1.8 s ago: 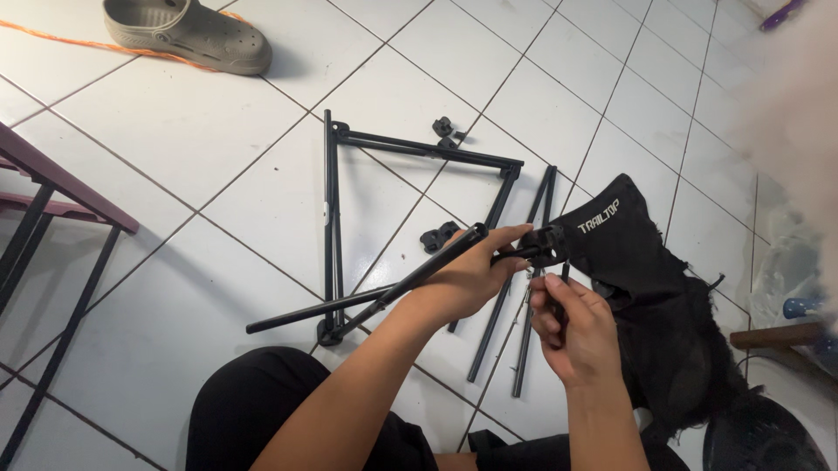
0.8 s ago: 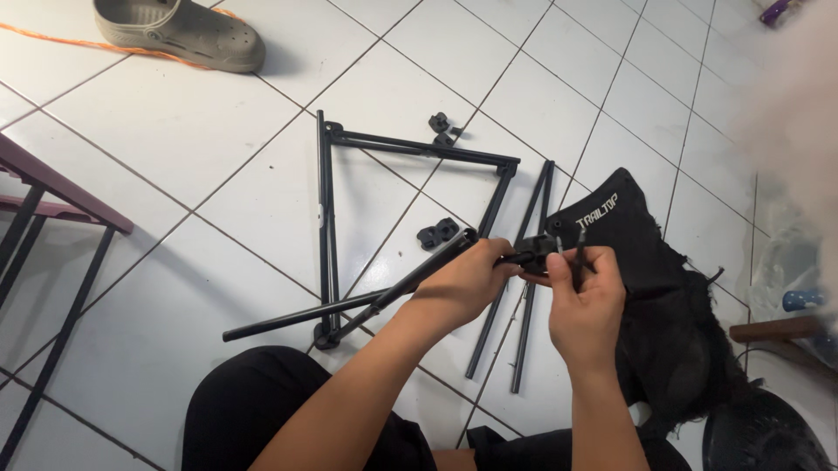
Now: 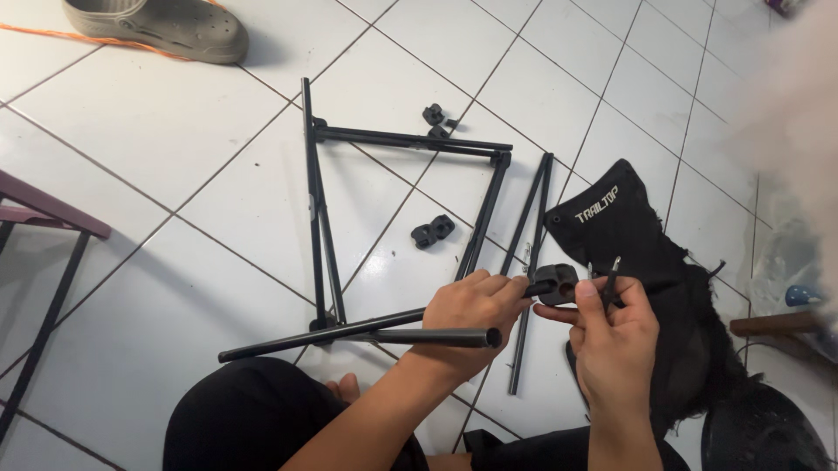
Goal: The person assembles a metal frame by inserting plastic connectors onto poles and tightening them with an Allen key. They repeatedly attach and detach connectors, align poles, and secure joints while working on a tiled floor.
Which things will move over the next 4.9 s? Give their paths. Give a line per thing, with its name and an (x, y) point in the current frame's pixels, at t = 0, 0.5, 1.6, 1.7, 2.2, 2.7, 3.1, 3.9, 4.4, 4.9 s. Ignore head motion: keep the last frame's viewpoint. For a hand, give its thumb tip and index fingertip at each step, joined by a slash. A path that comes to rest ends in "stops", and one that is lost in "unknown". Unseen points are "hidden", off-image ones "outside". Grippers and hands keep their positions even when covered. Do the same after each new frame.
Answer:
black folding metal pole frame: (380, 330) (382, 329) (359, 300) (357, 302) (357, 304) (359, 304) (359, 303) (363, 311) (366, 313) (380, 314)
black plastic connector: (554, 284) (550, 281) (513, 222) (512, 221) (516, 223) (519, 226) (521, 225) (517, 230) (523, 227) (519, 216)
small black screwdriver: (610, 285) (603, 274) (544, 183) (562, 199) (536, 258) (541, 266) (529, 257) (529, 264) (542, 264) (549, 248)
small silver screw: (591, 271) (582, 266) (520, 184) (535, 194) (506, 249) (510, 249) hidden hidden hidden hidden
left hand: (526, 303)/(521, 287) (526, 298)/(521, 282) (501, 248)/(493, 209) (498, 246)/(491, 207) (501, 252)/(497, 208) (503, 254)/(498, 210) (505, 256)/(498, 215) (495, 253)/(494, 219) (483, 255)/(499, 214) (489, 218)/(486, 187)
right hand: (585, 282)/(585, 289) (579, 275)/(581, 281) (524, 197)/(540, 205) (535, 207)/(548, 213) (505, 254)/(517, 263) (508, 254)/(522, 261) (496, 252)/(515, 261) (498, 258)/(513, 269) (511, 254)/(519, 261) (521, 240)/(519, 246)

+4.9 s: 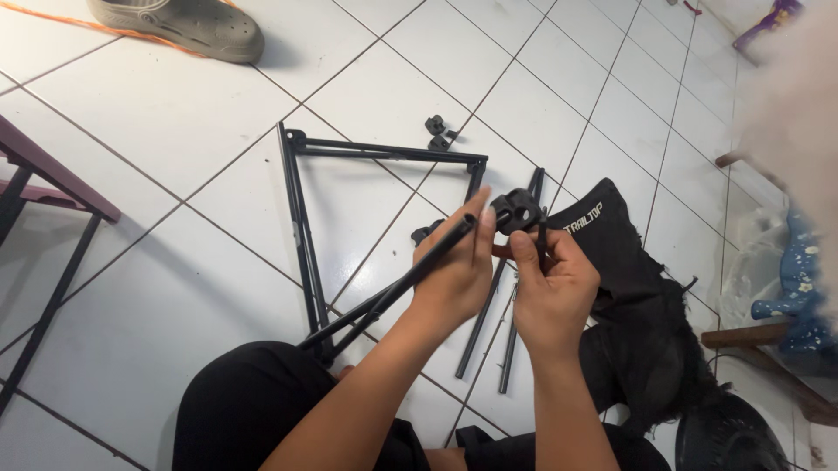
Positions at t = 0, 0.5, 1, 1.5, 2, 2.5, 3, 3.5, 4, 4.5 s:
black folding metal pole frame: (385, 298) (397, 288) (406, 296) (409, 297) (416, 301) (418, 305) (415, 304) (415, 315) (411, 320) (408, 314)
black plastic connector: (516, 211) (528, 188) (537, 200) (539, 209) (538, 221) (539, 225) (539, 230) (540, 242) (543, 244) (528, 232)
small black screwdriver: (542, 241) (563, 229) (584, 259) (572, 281) (559, 275) (552, 272) (567, 288) (574, 291) (575, 291) (550, 271)
small silver screw: hidden (533, 217) (538, 228) (543, 238) (543, 252) (540, 255) (544, 258) (546, 269) (550, 272) (534, 260)
left hand: (490, 210)/(486, 184) (504, 201)/(503, 175) (513, 219)/(509, 189) (514, 223)/(514, 193) (517, 241)/(516, 204) (518, 243)/(515, 206) (517, 243)/(518, 210) (517, 259)/(518, 223) (518, 260)/(519, 225) (504, 246)/(507, 218)
right hand: (517, 233)/(515, 239) (528, 220)/(533, 220) (564, 266)/(568, 250) (558, 286)/(569, 270) (567, 272)/(549, 285) (557, 282)/(552, 291) (554, 288)/(562, 289) (567, 294)/(568, 295) (572, 299)/(584, 292) (553, 292)/(557, 289)

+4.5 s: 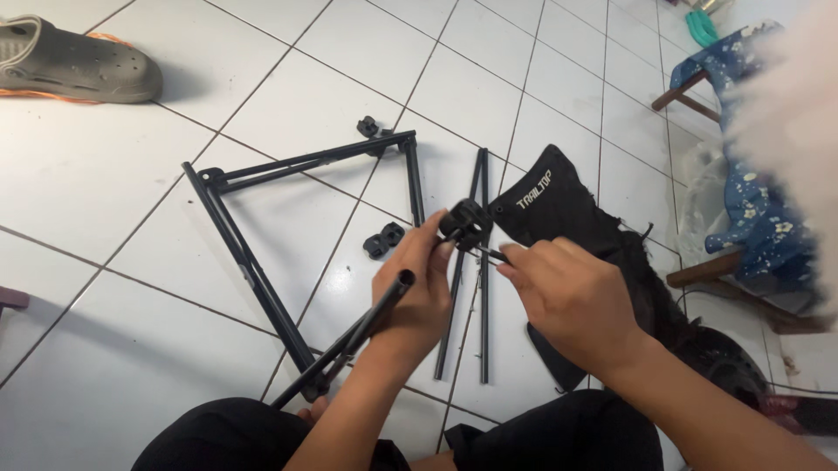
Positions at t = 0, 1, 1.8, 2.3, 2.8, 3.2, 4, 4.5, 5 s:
small black screwdriver: (498, 256) (506, 262) (505, 255) (514, 272) (505, 260) (526, 283) (508, 268) (503, 270) (507, 285)
left hand: (445, 242)/(442, 212) (451, 244)/(450, 214) (450, 237)/(444, 208) (458, 237)/(448, 214) (459, 245)/(457, 199) (462, 250)/(460, 209) (458, 255)/(459, 206) (452, 253)/(456, 206) (447, 254)/(450, 207)
right hand: (504, 278)/(508, 272) (507, 270)/(522, 269) (505, 267)/(511, 271) (499, 275)/(515, 266) (503, 273)/(507, 271) (517, 264)/(503, 278) (525, 273)/(519, 276) (516, 271)/(505, 275) (504, 276)/(495, 283)

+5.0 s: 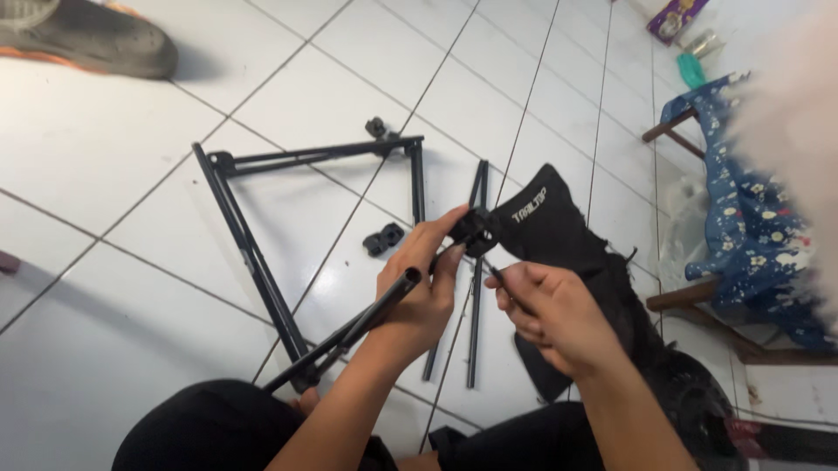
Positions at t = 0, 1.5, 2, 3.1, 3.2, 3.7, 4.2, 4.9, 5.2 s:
black folding metal pole frame: (354, 330) (345, 326) (338, 279) (349, 268) (346, 268) (344, 268) (350, 338) (333, 331) (327, 331)
black plastic connector: (477, 230) (466, 225) (430, 217) (423, 221) (420, 221) (417, 221) (446, 243) (452, 228) (449, 229)
small black screwdriver: (508, 288) (492, 285) (453, 271) (469, 266) (479, 279) (473, 268) (478, 281) (494, 295) (479, 270)
small silver screw: (486, 260) (469, 254) hidden (461, 251) (466, 250) (465, 249) (464, 252) stops
left hand: (456, 252)/(462, 208) (448, 244)/(448, 205) (435, 238)/(424, 195) (438, 243)/(419, 204) (434, 245)/(414, 209) (432, 242)/(415, 204) (451, 266)/(441, 226) (449, 252)/(436, 207) (444, 255)/(433, 211)
right hand: (507, 279)/(496, 286) (489, 273)/(478, 283) (466, 278)/(454, 281) (477, 274)/(466, 276) (481, 267)/(463, 280) (483, 264)/(465, 271) (479, 279)/(467, 289) (480, 294)/(480, 278) (487, 292)/(491, 273)

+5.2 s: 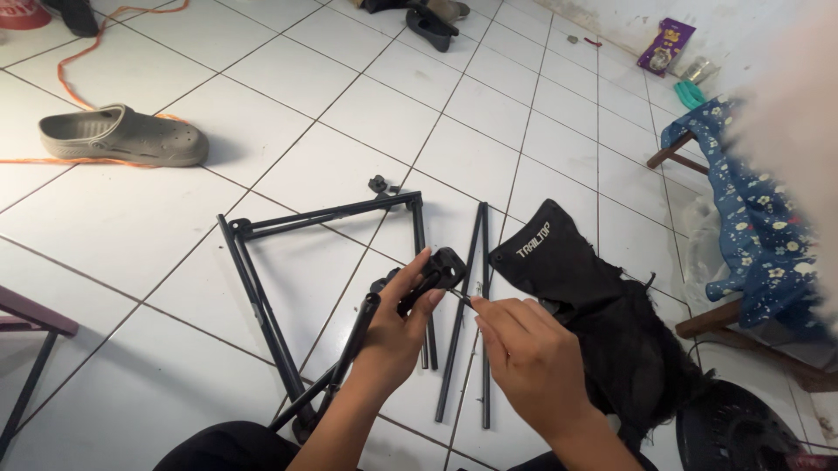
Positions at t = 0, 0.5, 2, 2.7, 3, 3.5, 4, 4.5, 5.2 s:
black folding metal pole frame: (339, 372) (338, 373) (341, 375) (345, 376) (340, 375) (305, 373) (280, 367) (289, 374) (298, 380)
black plastic connector: (445, 268) (447, 268) (458, 281) (475, 290) (397, 441) (397, 441) (397, 441) (447, 359) (437, 316)
small black screwdriver: (467, 301) (479, 305) (484, 302) (506, 311) (560, 314) (578, 362) (444, 429) (462, 395) (477, 361)
small silver screw: (453, 292) (456, 292) hidden hidden (532, 306) (555, 359) hidden hidden hidden
left hand: (439, 292)/(427, 253) (442, 294)/(428, 253) (446, 305)/(439, 259) (460, 315)/(451, 275) (457, 302)/(449, 276) (423, 286)/(415, 275) (395, 282)/(381, 289) (424, 310)/(410, 304) (438, 332)/(445, 297)
right hand: (476, 320)/(479, 302) (481, 312)/(485, 307) (471, 303)/(461, 316) (484, 322)/(481, 324) (521, 316)/(528, 312) (555, 367)/(558, 364) (417, 446)/(436, 442) (476, 372)/(430, 365) (481, 322)/(451, 321)

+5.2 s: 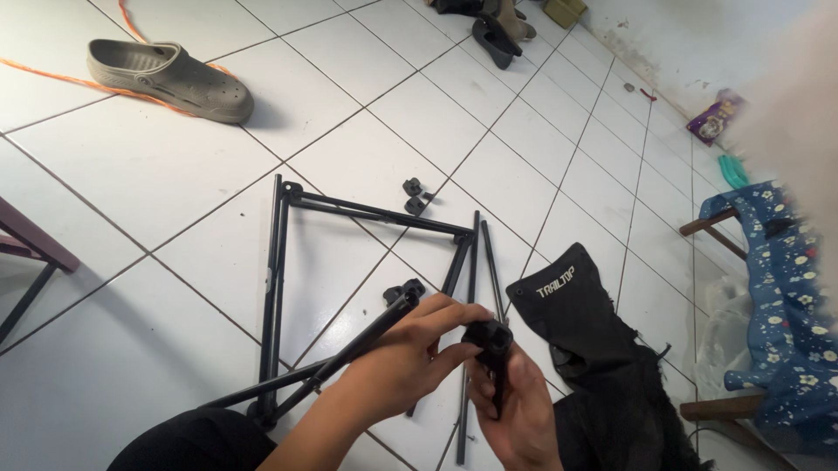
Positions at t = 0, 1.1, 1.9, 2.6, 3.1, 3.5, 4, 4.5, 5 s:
black folding metal pole frame: (327, 368) (322, 365) (346, 359) (345, 369) (342, 366) stops
black plastic connector: (487, 341) (505, 336) (502, 369) (495, 352) (494, 365) (505, 363) (504, 361) (500, 356) (497, 353)
small black screwdriver: (499, 387) (518, 364) (511, 390) (502, 365) (511, 374) (518, 371) (513, 366) (514, 360) (517, 358)
left hand: (475, 353)/(489, 319) (449, 346)/(436, 353) (455, 361)/(441, 360) (458, 368)/(447, 371) (456, 364)/(444, 369) (454, 361)/(441, 364) (457, 361)/(451, 361) (454, 355)/(448, 357) (458, 372)/(449, 358)
right hand: (512, 350)/(480, 340) (527, 316)/(499, 334) (505, 371)/(487, 368) (505, 355)/(482, 337) (484, 383)/(483, 349) (504, 380)/(493, 355) (507, 379)/(488, 356) (509, 369)/(488, 352) (500, 368)/(487, 337)

